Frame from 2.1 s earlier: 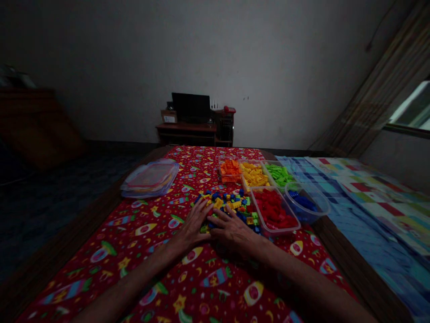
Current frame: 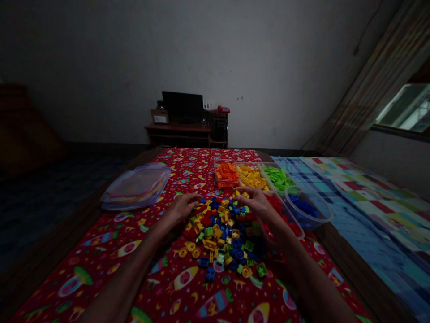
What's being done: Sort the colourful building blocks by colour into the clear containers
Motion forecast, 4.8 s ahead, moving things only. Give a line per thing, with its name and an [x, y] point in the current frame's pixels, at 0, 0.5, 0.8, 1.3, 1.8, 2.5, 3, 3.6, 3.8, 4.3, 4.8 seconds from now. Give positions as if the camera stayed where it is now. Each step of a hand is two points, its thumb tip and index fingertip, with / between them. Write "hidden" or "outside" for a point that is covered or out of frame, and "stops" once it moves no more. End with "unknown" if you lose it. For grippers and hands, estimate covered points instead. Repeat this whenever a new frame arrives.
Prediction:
small bunch of yellow blocks: [241, 195] [258, 167] [250, 177] hidden hidden hidden hidden hidden hidden hidden hidden
small bunch of yellow blocks: hidden hidden hidden [220, 207] [223, 199] [228, 197] [253, 170] hidden hidden hidden hidden
small bunch of yellow blocks: hidden hidden hidden hidden hidden hidden hidden [207, 208] [208, 210] [206, 207] [216, 209]
left hand: [199, 201]/[203, 199] [198, 205]/[202, 202] [200, 205]/[205, 202] [202, 199]/[206, 195] [209, 200]/[210, 195] [217, 202]/[218, 197] [204, 195]/[208, 193] [207, 208]/[210, 205] [207, 211]/[209, 210] [207, 211]/[208, 208] [217, 204]/[215, 198]
right hand: [235, 198]/[232, 191] [259, 168]/[257, 164] [249, 171]/[246, 163] [227, 207]/[222, 205] [225, 202]/[229, 206] [230, 199]/[227, 200] [254, 165]/[251, 162] [221, 218]/[217, 214] [224, 216]/[219, 216] [221, 212]/[219, 205] [217, 216]/[214, 205]

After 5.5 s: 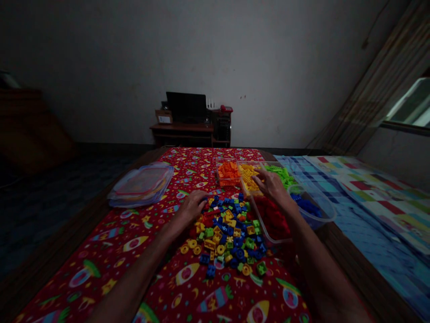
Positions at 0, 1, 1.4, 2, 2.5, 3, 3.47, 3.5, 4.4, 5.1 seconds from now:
small bunch of yellow blocks: hidden [216, 200] [221, 207] [255, 173] hidden hidden hidden hidden hidden hidden
left hand: [206, 201]/[211, 198] [217, 204]/[217, 192] [221, 203]/[218, 192] [213, 198]/[216, 194] [257, 275]/[259, 257] [226, 223]/[228, 219] [208, 211]/[212, 212] [207, 211]/[211, 212] [202, 222]/[205, 220] [210, 220]/[210, 218]
right hand: [254, 177]/[253, 172] [233, 213]/[222, 200] [224, 215]/[215, 200] [253, 177]/[250, 170] [251, 184]/[245, 183] [244, 202]/[237, 203] [233, 223]/[229, 220] [233, 223]/[229, 220] [231, 228]/[225, 221] [234, 232]/[224, 224]

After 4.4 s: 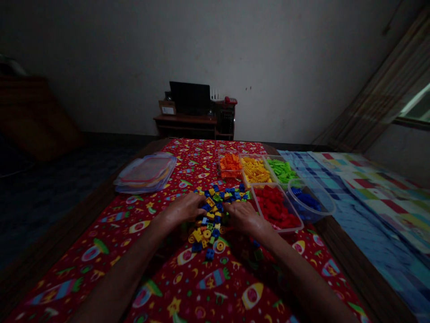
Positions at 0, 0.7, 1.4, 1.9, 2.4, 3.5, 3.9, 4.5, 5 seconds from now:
handful of blue blocks: [224, 208] [223, 210] [219, 203] [241, 189] [305, 196] hidden hidden hidden hidden
left hand: [202, 210]/[205, 209] [210, 209]/[210, 207] [223, 205]/[216, 210] [223, 199]/[217, 205] [204, 189]/[203, 192] [210, 205]/[214, 200] [205, 198]/[209, 195] [211, 194]/[209, 193] [214, 196]/[215, 197]
right hand: [230, 217]/[224, 211] [233, 221]/[224, 213] [217, 212]/[211, 201] [239, 191]/[233, 190] [314, 181]/[313, 179] [229, 209]/[227, 209] [223, 210]/[221, 211] [220, 209]/[218, 204] [220, 203]/[216, 201]

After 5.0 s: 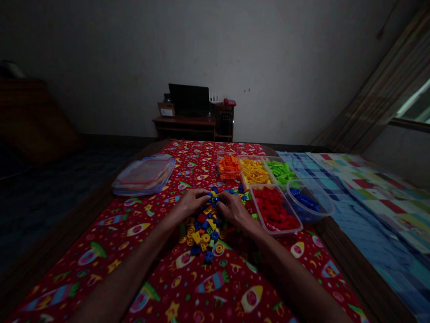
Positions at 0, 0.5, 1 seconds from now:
handful of blue blocks: [216, 200] [220, 199] [306, 178]
left hand: [212, 198]/[214, 199] [215, 194]/[212, 185] [193, 189]/[195, 186]
right hand: [219, 205]/[215, 202] [218, 202]/[214, 198] [298, 179]/[296, 176]

